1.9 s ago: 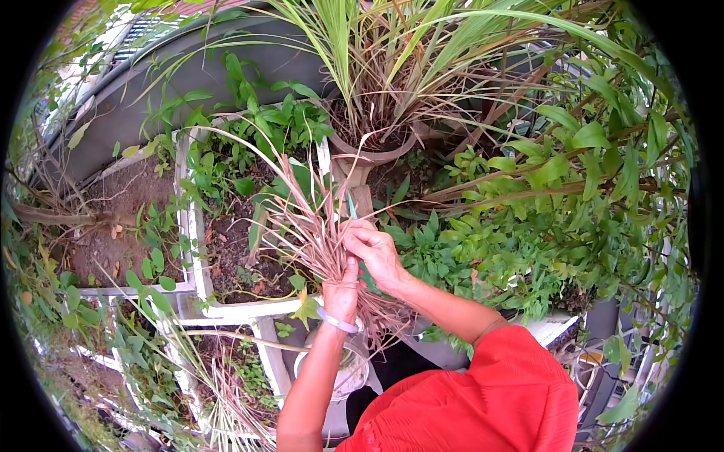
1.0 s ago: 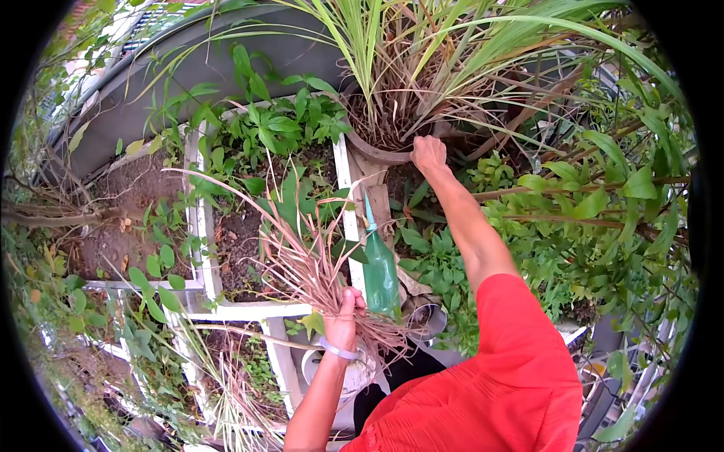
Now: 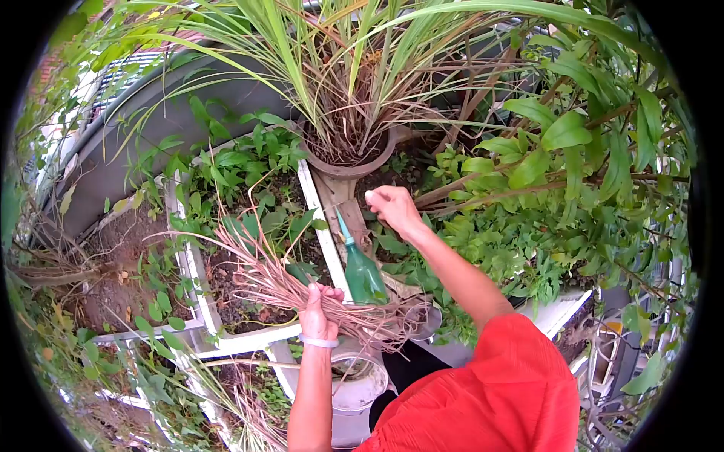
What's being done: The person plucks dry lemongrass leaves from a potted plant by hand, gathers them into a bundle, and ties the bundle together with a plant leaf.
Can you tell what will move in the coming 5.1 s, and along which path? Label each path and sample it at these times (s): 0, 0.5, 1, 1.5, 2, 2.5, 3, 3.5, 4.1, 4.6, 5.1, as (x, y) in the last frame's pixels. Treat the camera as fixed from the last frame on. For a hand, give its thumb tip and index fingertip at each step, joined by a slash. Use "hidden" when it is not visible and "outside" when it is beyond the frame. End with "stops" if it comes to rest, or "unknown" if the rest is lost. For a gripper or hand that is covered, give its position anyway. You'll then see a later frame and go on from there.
bundle of dry lemongrass leaves: (303, 294) (306, 298) (304, 300) (308, 296) (312, 292) (309, 279) (318, 288) (316, 346) (303, 337) (305, 314) (308, 303)
left hand: (311, 284)/(321, 288) (322, 291)/(330, 297) (322, 293)/(329, 298) (325, 289)/(334, 295) (328, 284)/(337, 290) (332, 269)/(337, 270) (337, 277)/(346, 275) (343, 362)/(356, 346) (314, 337)/(333, 343) (322, 313)/(336, 324) (321, 303)/(334, 315)
right hand: (368, 195)/(368, 201) (339, 136)/(341, 125) (400, 131)/(400, 117) (390, 120)/(395, 119) (372, 157)/(372, 157) (352, 186)/(355, 186) (362, 279)/(363, 286) (334, 404)/(332, 411) (361, 241)/(357, 244) (387, 111)/(395, 99) (411, 125)/(409, 125)

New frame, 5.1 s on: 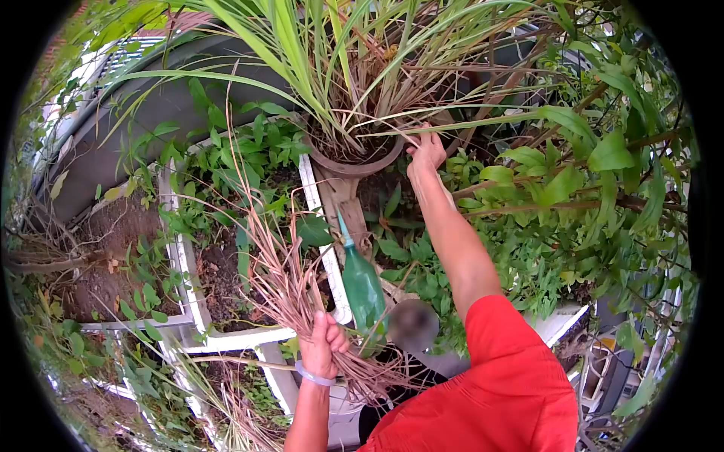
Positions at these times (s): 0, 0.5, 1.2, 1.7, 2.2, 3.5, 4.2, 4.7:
bundle of dry lemongrass leaves: (303, 311) (303, 308) (303, 315) (299, 320) (300, 317) (372, 104) (337, 201) (263, 326)
left hand: (317, 311)/(330, 325) (319, 311)/(330, 324) (316, 316)/(330, 329) (315, 321)/(327, 333) (315, 320)/(328, 331) (384, 100)/(378, 94) (359, 203)/(362, 214) (287, 330)/(298, 329)
right hand: (424, 126)/(421, 125) (399, 131)/(397, 121) (403, 128)/(405, 116) (398, 135)/(398, 124) (385, 154)/(388, 152) (383, 163)/(388, 163) (389, 207)/(384, 212) (308, 311)/(290, 297)

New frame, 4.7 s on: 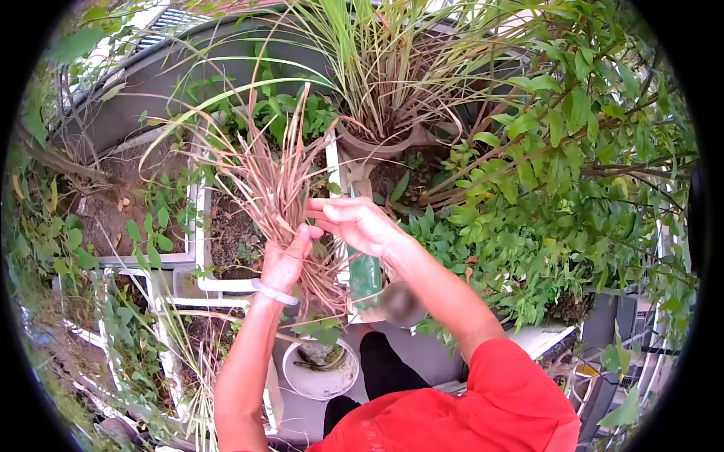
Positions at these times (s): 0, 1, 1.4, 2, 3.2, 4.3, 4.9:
bundle of dry lemongrass leaves: (285, 220) (286, 173) (324, 172) (329, 176) (390, 147) (383, 57) (388, 52)
left hand: (306, 225)/(314, 233) (312, 178)/(313, 197) (347, 178)/(349, 182) (347, 179)/(354, 189) (405, 158)/(405, 164) (389, 64)/(389, 61) (404, 71)/(382, 58)
right hand: (329, 208)/(313, 203) (425, 137)/(428, 134) (402, 150)/(403, 149) (396, 146)/(397, 146) (414, 103)/(412, 98) (431, 98)/(434, 86) (390, 94)/(402, 80)

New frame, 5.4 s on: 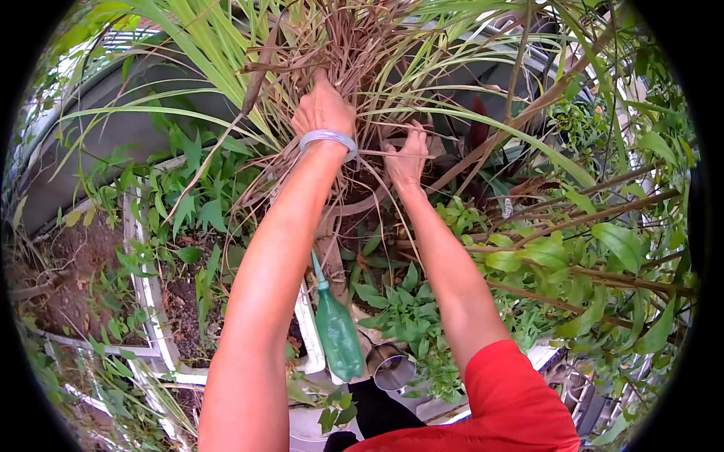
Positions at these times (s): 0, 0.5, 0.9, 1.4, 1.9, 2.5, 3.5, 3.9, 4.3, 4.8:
bundle of dry lemongrass leaves: (337, 77) (334, 80) (335, 79) (333, 83) (334, 81) (323, 83) (319, 88) (316, 90) stops
left hand: (338, 100)/(321, 79) (342, 101)/(318, 80) (343, 102)/(318, 80) (342, 103)/(317, 79) (341, 106)/(317, 82) (333, 109)/(313, 83) (322, 114)/(305, 90) (318, 114)/(302, 91) (324, 119)/(305, 91) (315, 116)/(298, 88)
right hand: (395, 144)/(408, 124) (404, 153)/(407, 141) (411, 144)/(413, 145) (392, 178)/(394, 173) (387, 183)/(388, 186) (367, 249)/(372, 244) (383, 180)/(389, 174) (373, 201)/(375, 197) (344, 277)/(343, 270) (402, 180)/(402, 178)

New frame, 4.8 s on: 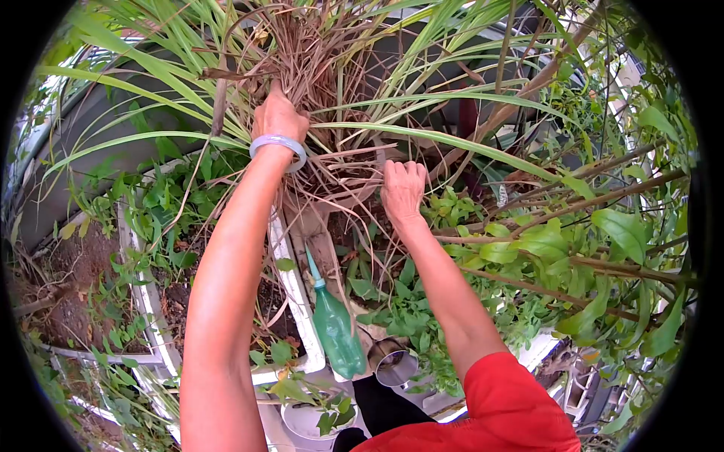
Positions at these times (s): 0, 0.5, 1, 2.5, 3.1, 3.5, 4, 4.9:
bundle of dry lemongrass leaves: (294, 85) (289, 84) (287, 87) (286, 97) (291, 98) (284, 100) (288, 103) (326, 112)
left hand: (298, 112)/(280, 86) (297, 112)/(277, 86) (296, 114)/(274, 86) (303, 127)/(292, 102) (304, 120)/(306, 98) (291, 126)/(294, 109) (297, 129)/(297, 111) (334, 108)/(313, 88)
right hand: (391, 173)/(392, 171) (414, 133)/(419, 128) (402, 130)/(404, 129) (348, 125)/(336, 100) (357, 105)/(345, 83) (346, 132)/(348, 125) (359, 170)/(361, 168) (365, 178)/(366, 175)

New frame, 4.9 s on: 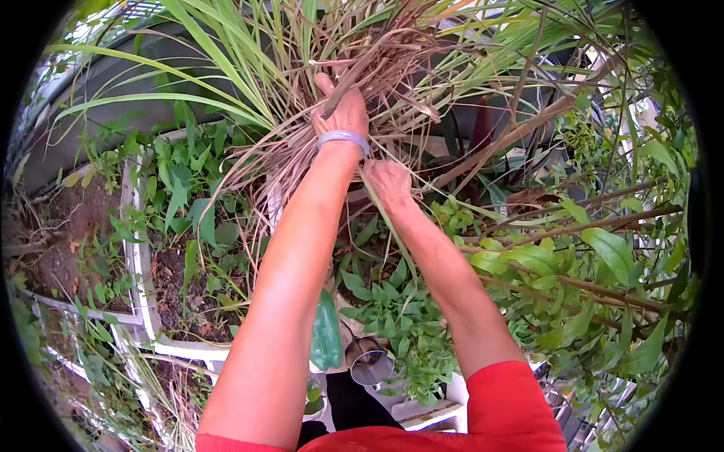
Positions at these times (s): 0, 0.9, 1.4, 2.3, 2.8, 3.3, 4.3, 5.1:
bundle of dry lemongrass leaves: (345, 104) (344, 109) (337, 102) hidden hidden outside (122, 437) (316, 271)
right hand: (372, 175)/(373, 172) (368, 166)/(370, 168) (347, 261)/(346, 256) outside unknown

